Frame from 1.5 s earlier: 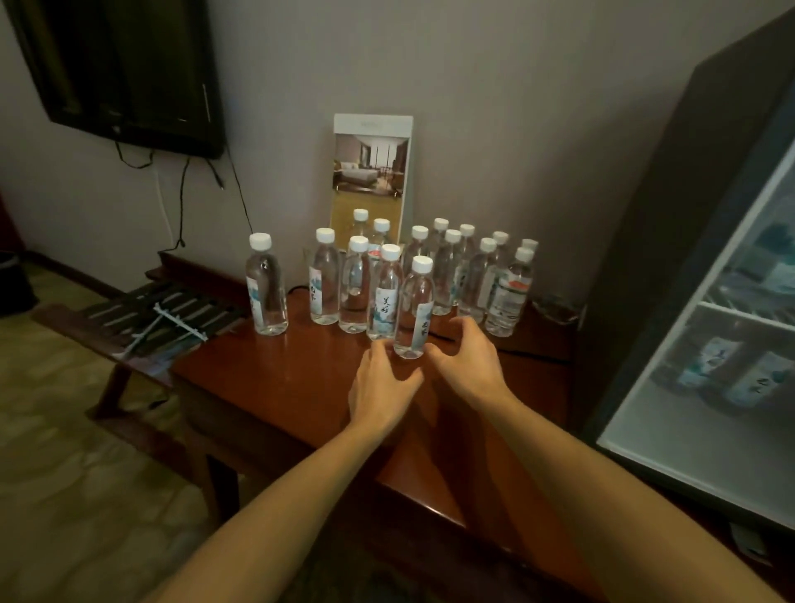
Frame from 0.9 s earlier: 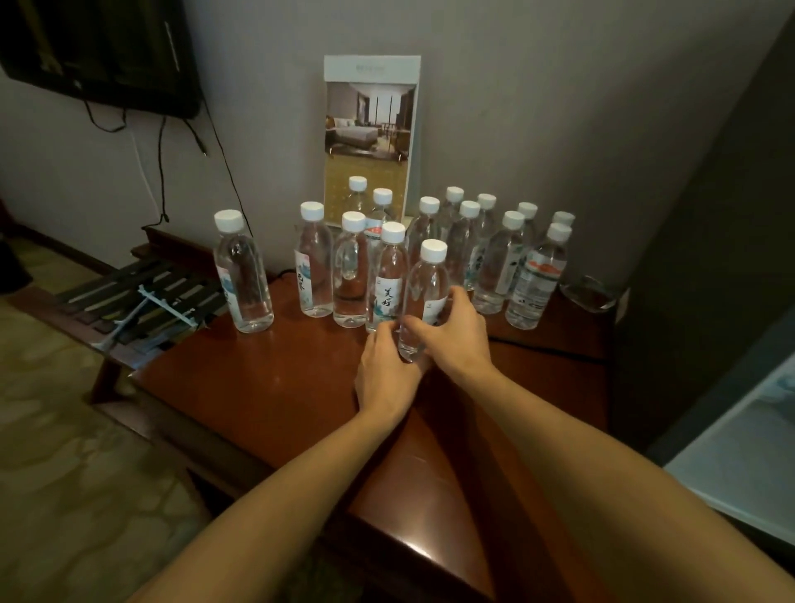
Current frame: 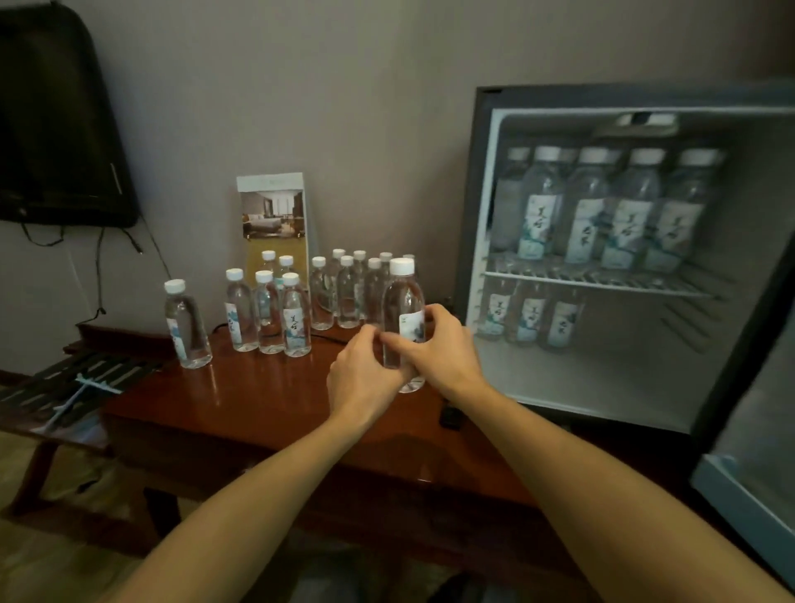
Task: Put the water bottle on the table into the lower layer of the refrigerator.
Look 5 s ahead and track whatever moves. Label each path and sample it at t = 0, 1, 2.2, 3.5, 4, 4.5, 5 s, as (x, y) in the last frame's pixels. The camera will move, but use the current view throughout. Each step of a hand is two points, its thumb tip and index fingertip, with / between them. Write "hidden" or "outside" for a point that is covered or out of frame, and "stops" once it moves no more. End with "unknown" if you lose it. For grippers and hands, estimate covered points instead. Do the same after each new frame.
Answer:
clear water bottle with white and teal label: (404, 326) (609, 343) (609, 325) hidden hidden hidden hidden
clear water bottle with white and teal label: (294, 316) (294, 316) (294, 316) (294, 316) (294, 316) (294, 313) (311, 328)
left hand: (416, 354)/(385, 353) (610, 375)/(588, 366) (581, 346)/(591, 353) (305, 368)/(285, 353) (303, 353)/(282, 338) (297, 343)/(282, 333) (319, 348)/(303, 337)
right hand: (375, 332)/(407, 321) (581, 341)/(606, 361) (592, 326)/(612, 325) (310, 337)/(321, 325) (299, 330)/(321, 309) (282, 328)/(300, 313) (305, 344)/(319, 325)

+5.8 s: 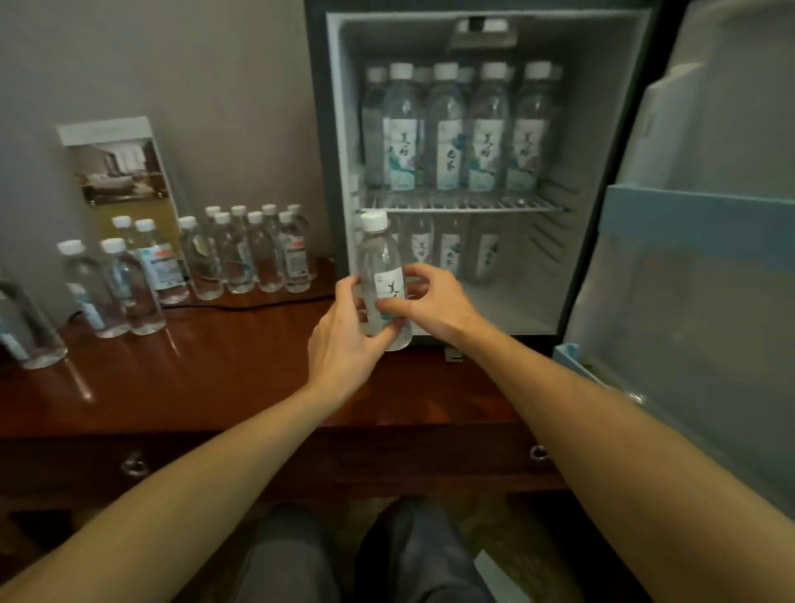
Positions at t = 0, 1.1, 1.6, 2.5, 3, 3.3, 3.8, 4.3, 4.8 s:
clear water bottle with white and teal label: (385, 282) (505, 263) (511, 254) (507, 250) stops
left hand: (404, 317)/(362, 276) (501, 293)/(488, 255) (490, 276)/(492, 279) (482, 277)/(487, 287) (409, 289)/(400, 304) (298, 301)/(291, 307) (148, 322)/(133, 317) (140, 330)/(118, 315) (148, 331)/(124, 314)
right hand: (377, 306)/(388, 277) (496, 271)/(506, 270) (505, 255)/(516, 263) (503, 260)/(500, 265) (411, 256)/(414, 261) (298, 268)/(302, 269) (163, 301)/(184, 284) (130, 302)/(163, 276) (116, 303)/(137, 292)

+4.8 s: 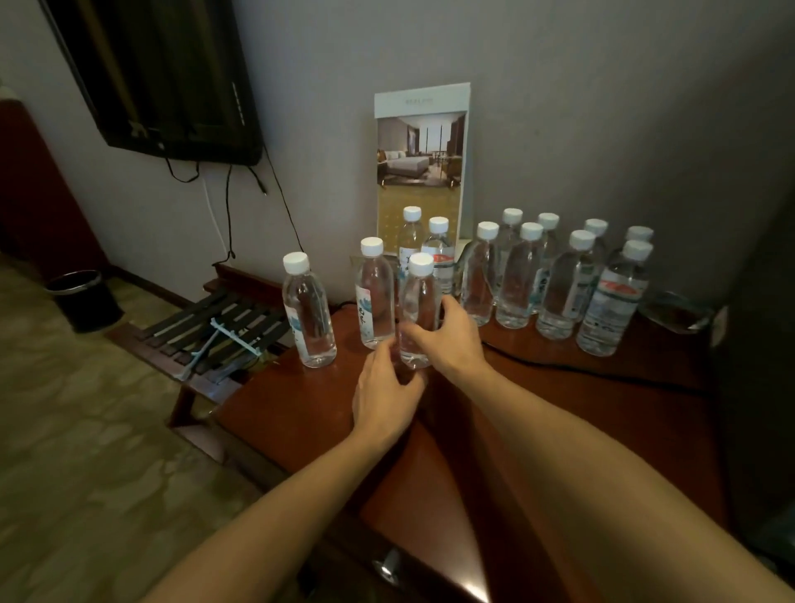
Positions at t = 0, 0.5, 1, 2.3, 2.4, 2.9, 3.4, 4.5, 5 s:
clear water bottle with white cap: (419, 311) (455, 381) outside outside outside outside outside outside outside
left hand: (424, 371)/(401, 338) (496, 430)/(455, 393) outside/(787, 538) outside outside outside outside outside/(794, 509) (355, 432)/(351, 417)
right hand: (400, 325)/(420, 313) (437, 420)/(446, 377) outside outside outside outside outside outside (378, 427)/(398, 399)

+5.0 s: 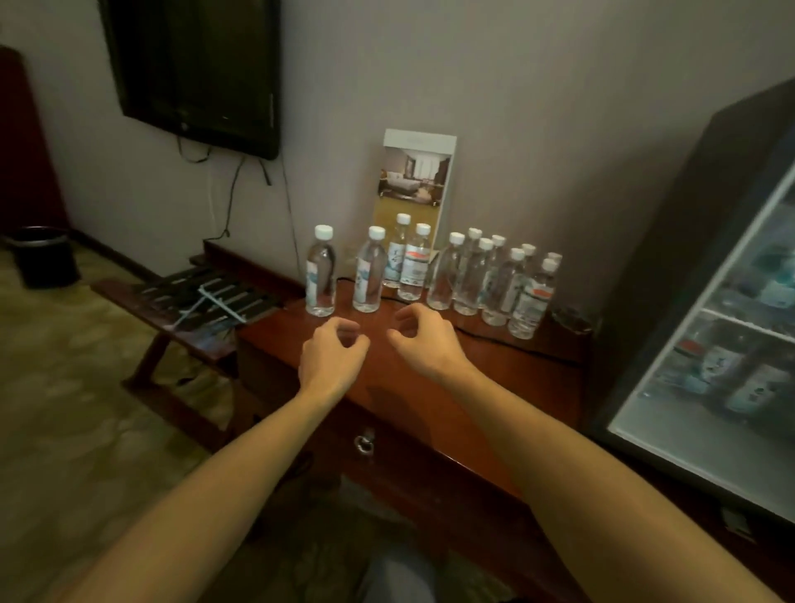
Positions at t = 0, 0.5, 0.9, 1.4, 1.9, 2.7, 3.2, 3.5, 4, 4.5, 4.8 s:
clear water bottle with white and teal label: (320, 272) (320, 272) (322, 273) (359, 312) (541, 373) (773, 428) (744, 395) (723, 377) stops
left hand: (364, 334)/(360, 328) (322, 308)/(288, 291) (326, 299)/(311, 282) (368, 345)/(354, 317) (567, 426)/(530, 392) (785, 474)/(766, 437) (733, 426)/(727, 393) (718, 408)/(697, 392) (711, 403)/(711, 404) (702, 433)/(700, 436) (591, 403)/(585, 401)
right hand: (382, 329)/(393, 319) (324, 289)/(340, 274) (307, 286)/(326, 275) (350, 328)/(355, 315) (537, 395)/(529, 382) (749, 431)/(753, 425) (731, 398)/(738, 390) (716, 383)/(725, 383) (703, 382)/(720, 381) (715, 391)/(719, 398) (592, 353)/(594, 362)

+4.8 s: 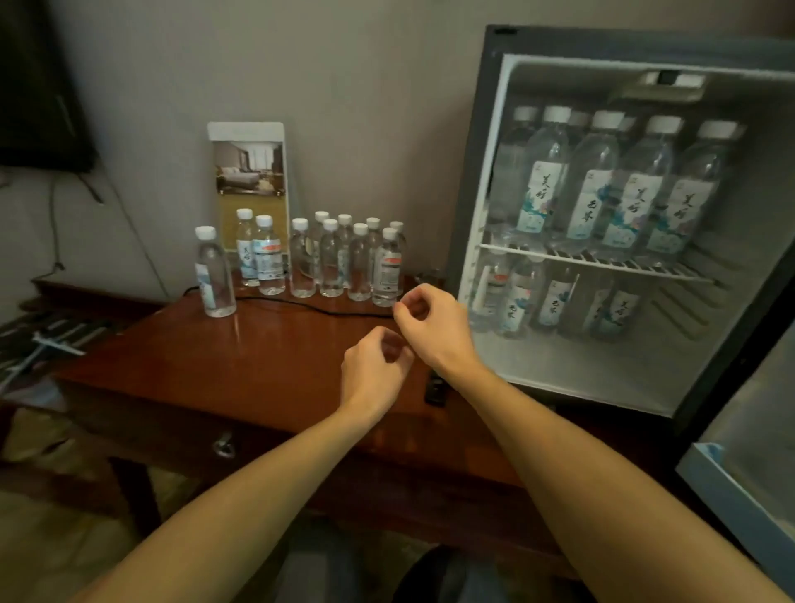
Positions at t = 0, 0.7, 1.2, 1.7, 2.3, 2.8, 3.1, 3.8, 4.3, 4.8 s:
clear water bottle with white and teal label: (214, 274) (214, 274) (214, 274) (219, 278) (321, 321) (510, 331) (581, 331) (562, 309) stops
left hand: (408, 347)/(403, 346) (236, 339)/(209, 326) (219, 303)/(193, 291) (231, 306)/(214, 294) (330, 359)/(317, 347) (501, 384)/(495, 366) (565, 377)/(557, 354) (547, 335)/(541, 327) (548, 333)/(544, 340) (483, 324)/(481, 326)
right hand: (396, 303)/(400, 310) (241, 318)/(259, 303) (201, 294)/(227, 279) (205, 298)/(221, 283) (305, 349)/(333, 305) (488, 348)/(537, 306) (555, 342)/(602, 327) (551, 319)/(580, 305) (547, 316)/(578, 316) (489, 303)/(500, 307)

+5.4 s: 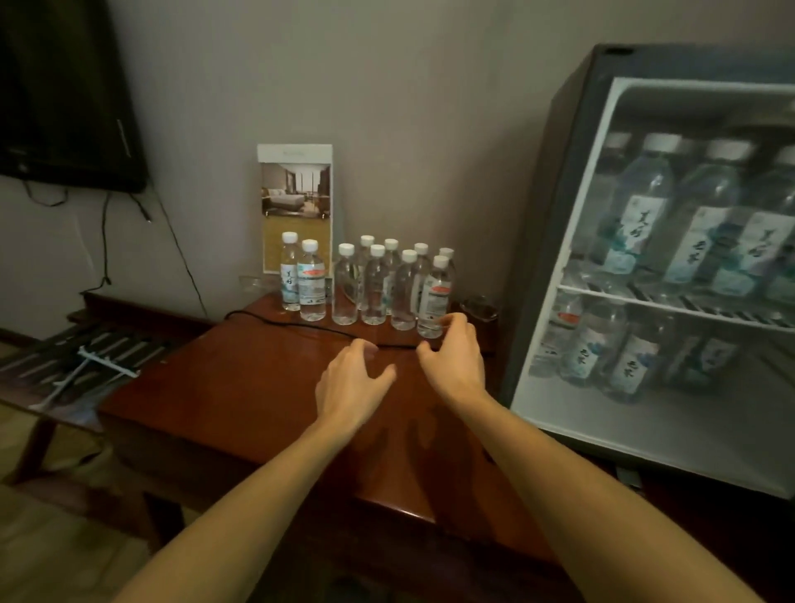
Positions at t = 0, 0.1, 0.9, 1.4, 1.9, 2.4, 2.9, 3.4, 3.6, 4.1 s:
clear water bottle with red and white label: (435, 298) (435, 298) (436, 294) (426, 312) (504, 357) (662, 420) (735, 394) (702, 371) (690, 360) (690, 360)
left hand: (395, 361)/(377, 348) (399, 361)/(382, 344) (426, 337)/(420, 312) (420, 347)/(417, 327) (527, 406)/(495, 364) (651, 463)/(622, 420) (702, 427)/(707, 412) (669, 406)/(666, 398) (660, 403)/(666, 401) (651, 404)/(651, 409)
right hand: (422, 340)/(441, 318) (423, 336)/(444, 313) (421, 298)/(444, 292) (406, 320)/(434, 305) (487, 371)/(506, 343) (629, 411)/(645, 403) (694, 395)/(741, 398) (672, 371)/(699, 382) (668, 366)/(695, 381) (648, 376)/(679, 397)

